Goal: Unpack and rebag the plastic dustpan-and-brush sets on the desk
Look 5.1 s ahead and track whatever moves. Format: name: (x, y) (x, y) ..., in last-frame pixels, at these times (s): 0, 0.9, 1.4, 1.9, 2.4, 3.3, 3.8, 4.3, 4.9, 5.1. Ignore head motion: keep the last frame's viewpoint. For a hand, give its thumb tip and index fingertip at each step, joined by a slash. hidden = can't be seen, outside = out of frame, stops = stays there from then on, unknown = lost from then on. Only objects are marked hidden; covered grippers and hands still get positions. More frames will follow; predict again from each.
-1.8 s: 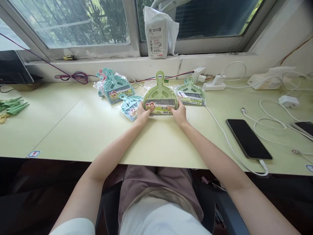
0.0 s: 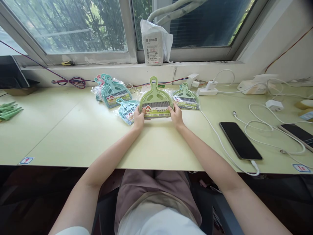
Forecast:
right hand: (167, 105)/(167, 101) (167, 106)/(169, 99) (169, 106)/(172, 99) (169, 107)/(171, 99) (168, 106)/(171, 99) (171, 105)/(173, 98) (174, 104)/(175, 99) (174, 104)/(175, 99) (171, 105)/(172, 101) (171, 104)/(171, 101)

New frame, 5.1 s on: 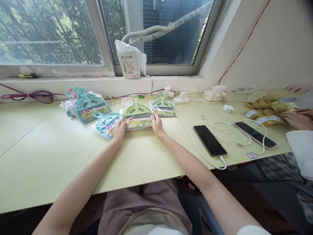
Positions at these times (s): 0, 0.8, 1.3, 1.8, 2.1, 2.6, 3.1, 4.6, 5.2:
right hand: (151, 115)/(151, 112) (144, 119)/(149, 112) (147, 118)/(149, 113) stops

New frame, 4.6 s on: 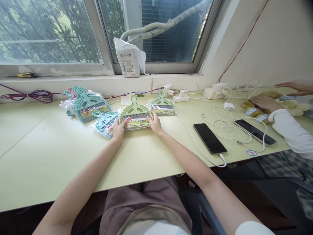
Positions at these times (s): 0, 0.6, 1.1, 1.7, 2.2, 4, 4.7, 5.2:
green bagged dustpan-and-brush set: (135, 115) (136, 114) (135, 114) (136, 113) (136, 113) (137, 113) (163, 108) (162, 110)
right hand: (147, 117)/(148, 111) (147, 116)/(149, 111) (148, 115)/(150, 108) (149, 115)/(150, 108) (149, 114)/(150, 107) (150, 114)/(151, 109) (177, 110)/(177, 107) (154, 114)/(154, 107)

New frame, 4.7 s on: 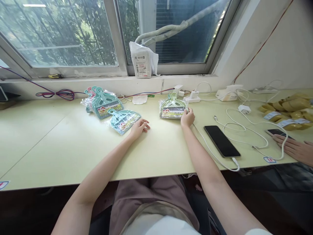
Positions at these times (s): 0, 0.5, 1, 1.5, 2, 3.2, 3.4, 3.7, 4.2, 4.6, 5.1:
teal plastic dustpan: (124, 120) (124, 120) (124, 121) (128, 121) (132, 123) (147, 129) (147, 129) (147, 130) (144, 126) (139, 124) (138, 127)
small teal hand brush: (122, 119) (122, 119) (123, 120) (126, 120) (131, 122) (145, 127) (145, 127) (145, 127) (142, 125) (138, 123) (137, 125)
clear plastic bag: (123, 121) (123, 121) (124, 122) (127, 122) (132, 124) (146, 130) (146, 130) (147, 131) (143, 128) (139, 127) (140, 129)
colorful printed label card: (128, 124) (128, 124) (128, 124) (131, 124) (135, 127) (147, 135) (147, 135) (146, 137) (144, 132) stops
left hand: (147, 123)/(148, 124) (148, 125)/(150, 127) (121, 117)/(117, 114) (121, 118)/(117, 116) (125, 118)/(124, 117) (140, 122)/(140, 121) (140, 122)/(140, 122) (141, 123)/(140, 122) (136, 121)/(136, 120) (129, 119)/(130, 118) (133, 120)/(128, 126)
right hand: (187, 110)/(187, 108) (164, 114)/(164, 107) (165, 111)/(168, 105) (165, 108)/(169, 102) (165, 106)/(164, 99) (144, 130)/(144, 130) (143, 131)/(144, 131) (142, 134)/(145, 135) (142, 134)/(143, 136) (143, 133)/(146, 134) (153, 124)/(153, 127)

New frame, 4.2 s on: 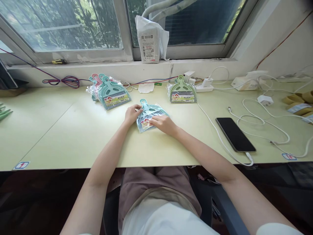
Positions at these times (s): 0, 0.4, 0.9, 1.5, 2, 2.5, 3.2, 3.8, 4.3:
teal plastic dustpan: (151, 116) (146, 113) (146, 116) (149, 104) (154, 106) (158, 103) (166, 100) (154, 106) (151, 109)
small teal hand brush: (150, 114) (145, 111) (144, 115) (147, 103) (152, 105) (156, 103) (164, 99) (152, 106) (150, 107)
clear plastic bag: (151, 117) (146, 116) (147, 118) (148, 104) (150, 103) (147, 98) (130, 99) (113, 99) (113, 99)
colorful printed label card: (152, 121) (150, 118) (152, 119) (160, 110) (163, 110) (168, 107) (174, 104) (165, 111) (173, 116)
left hand: (142, 110)/(142, 109) (135, 107)/(136, 107) (139, 109)/(134, 115) (139, 101)/(134, 103) (146, 107)/(143, 104) (146, 109)/(146, 109) unknown
right hand: (149, 123)/(150, 125) (150, 122)/(153, 124) (160, 114)/(160, 116) (163, 106)/(165, 114) (164, 106)/(165, 107) (169, 102)/(171, 102) (176, 100)/(178, 100) (165, 106)/(166, 106) (170, 106)/(171, 98)

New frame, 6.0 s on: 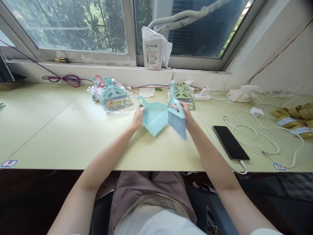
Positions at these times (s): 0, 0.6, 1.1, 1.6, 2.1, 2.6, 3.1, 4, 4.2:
teal plastic dustpan: (155, 117) (147, 124) (148, 125) (148, 125) (149, 119) (162, 128) stops
small teal hand brush: (176, 114) (177, 125) (176, 125) (177, 125) (176, 115) (160, 126) stops
left hand: (146, 107)/(147, 106) (140, 113)/(138, 119) (139, 112)/(140, 115) (142, 115)/(140, 117) (141, 109)/(142, 111) (159, 117)/(158, 117) (159, 118)/(160, 116) (159, 118)/(158, 121) (159, 124)/(158, 119)
right hand: (172, 108)/(171, 110) (176, 118)/(180, 118) (177, 116)/(179, 117) (175, 120)/(178, 119) (174, 109)/(174, 112) (160, 118)/(164, 119) (162, 113)/(160, 113) (159, 115)/(161, 116) (167, 110)/(164, 115)

